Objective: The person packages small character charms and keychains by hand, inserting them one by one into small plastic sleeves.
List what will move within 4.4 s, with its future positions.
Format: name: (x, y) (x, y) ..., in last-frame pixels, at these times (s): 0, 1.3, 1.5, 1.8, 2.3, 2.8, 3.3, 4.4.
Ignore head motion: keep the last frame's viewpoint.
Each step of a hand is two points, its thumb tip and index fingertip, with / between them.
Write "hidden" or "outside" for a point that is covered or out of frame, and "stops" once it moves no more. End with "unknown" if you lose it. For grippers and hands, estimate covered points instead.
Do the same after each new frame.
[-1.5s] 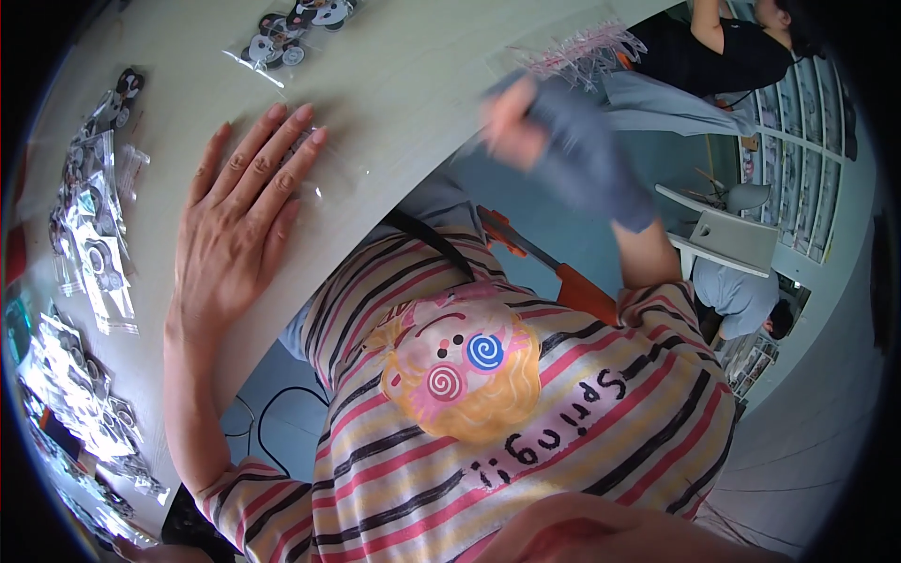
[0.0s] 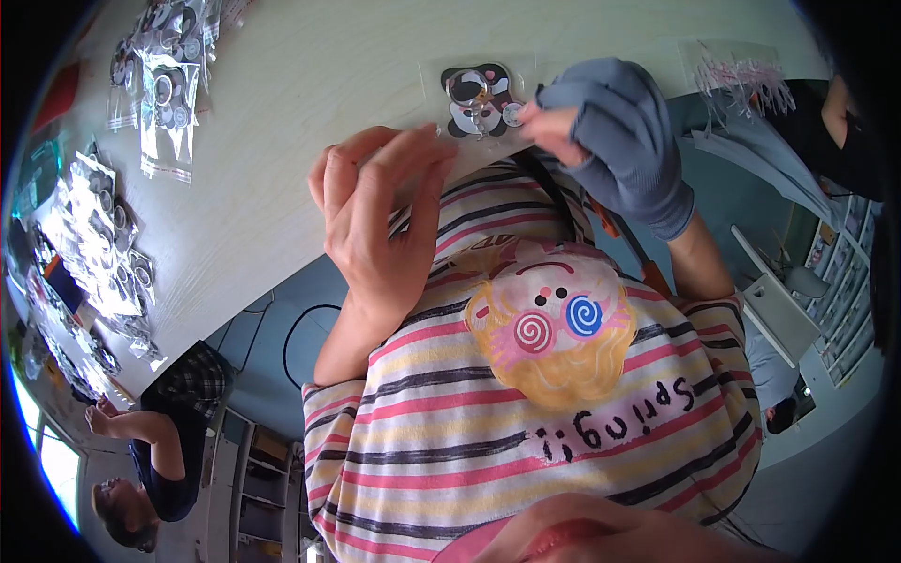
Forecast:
panda keychain in clear sleeve: (479, 100) (469, 99) (475, 99) (494, 56) outside hidden hidden hidden
panda keychain in clear sleeve: hidden hidden hidden hidden hidden (424, 43) (446, 47) (446, 96)
left hand: (442, 169)/(430, 143) (429, 131)/(411, 123) (430, 134)/(416, 123) (322, 164)/(304, 164) (340, 129)/(329, 113) (417, 103)/(440, 39) (439, 109)/(461, 48) (453, 180)/(459, 158)
right hand: (536, 149)/(537, 124) (534, 114)/(546, 93) (527, 132)/(530, 93) (503, 147)/(482, 81) (355, 34)/outside (518, 141)/(474, 111) (485, 141)/(488, 123) (533, 146)/(505, 138)

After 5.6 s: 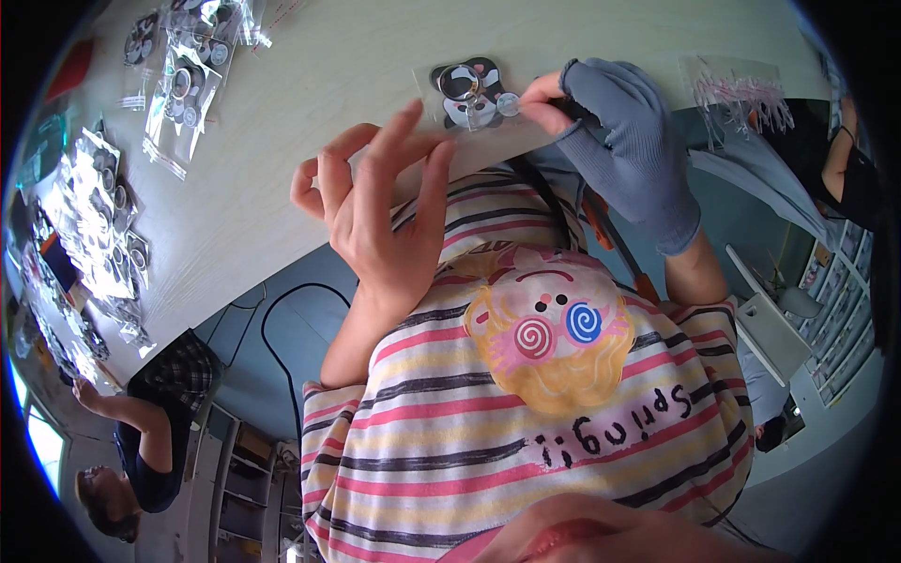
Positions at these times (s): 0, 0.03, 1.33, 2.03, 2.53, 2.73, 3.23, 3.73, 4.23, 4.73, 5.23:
panda keychain in clear sleeve: (470, 94) (469, 93) (467, 91) (474, 75) hidden hidden hidden hidden hidden hidden hidden
panda keychain in clear sleeve: hidden hidden hidden hidden hidden (383, 19) (423, 28) (420, 35) (458, 95) (462, 103) (464, 105)
left hand: (447, 158)/(425, 126) (442, 153)/(409, 118) (436, 139)/(417, 129) (386, 173)/(365, 178) (352, 123)/(340, 118) (373, 100)/(387, 54) (421, 99)/(447, 22) (407, 119)/(452, 59) (442, 183)/(449, 158) (431, 162)/(415, 128) (427, 149)/(386, 129)
right hand: (529, 129)/(538, 113) (526, 122)/(537, 109) (520, 98)/(556, 90) (501, 143)/(438, 117) (387, 65)/(326, 1) (501, 123)/(456, 84) (457, 140)/(456, 113) (616, 197)/(618, 187) (620, 124)/(618, 103) (517, 133)/(521, 115) (517, 118)/(535, 112)

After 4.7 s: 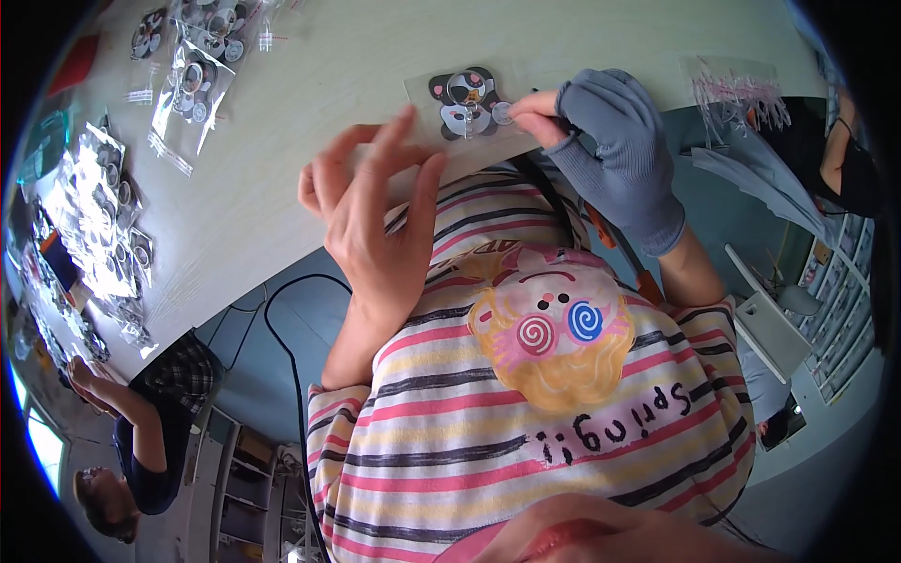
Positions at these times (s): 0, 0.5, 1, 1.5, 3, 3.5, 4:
panda keychain in clear sleeve: hidden hidden hidden hidden (501, 32) (491, 36) (482, 44)
left hand: (436, 161)/(421, 127) (432, 148)/(393, 128) (420, 144)/(394, 134) (415, 149)/(387, 130) (478, 94)/(532, 30) (469, 87)/(522, 34) (458, 181)/(471, 125)
right hand: (520, 132)/(523, 114) (520, 117)/(537, 111) (510, 116)/(533, 114) (481, 174)/(435, 131) (493, 137)/(490, 109) (549, 169)/(554, 156) (721, 105)/(735, 101)

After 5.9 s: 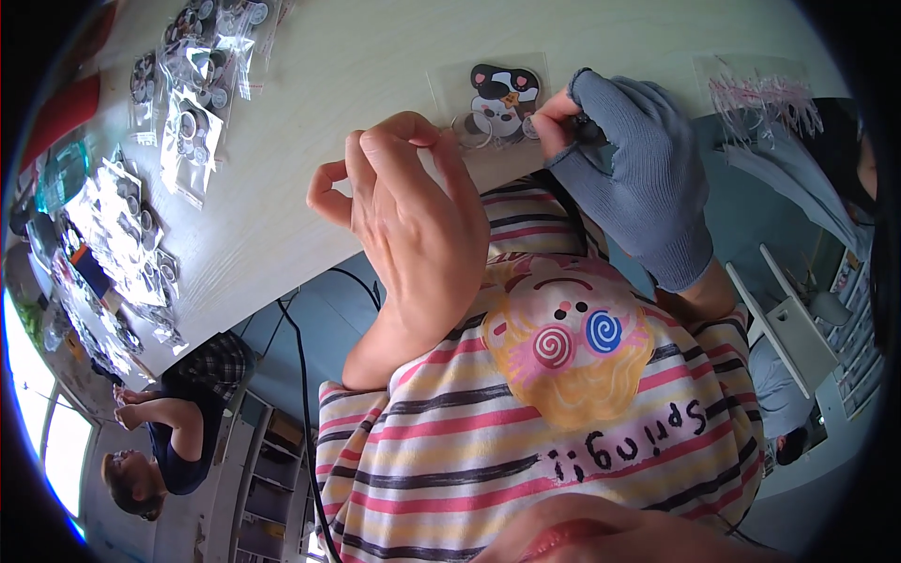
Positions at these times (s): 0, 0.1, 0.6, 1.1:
left hand: (432, 140)/(420, 135) (432, 140)/(422, 130) (386, 146)/(380, 135) (317, 153)/(299, 151)
right hand: (546, 122)/(564, 117) (543, 127)/(560, 118) (554, 109)/(562, 62) (365, 39)/outside

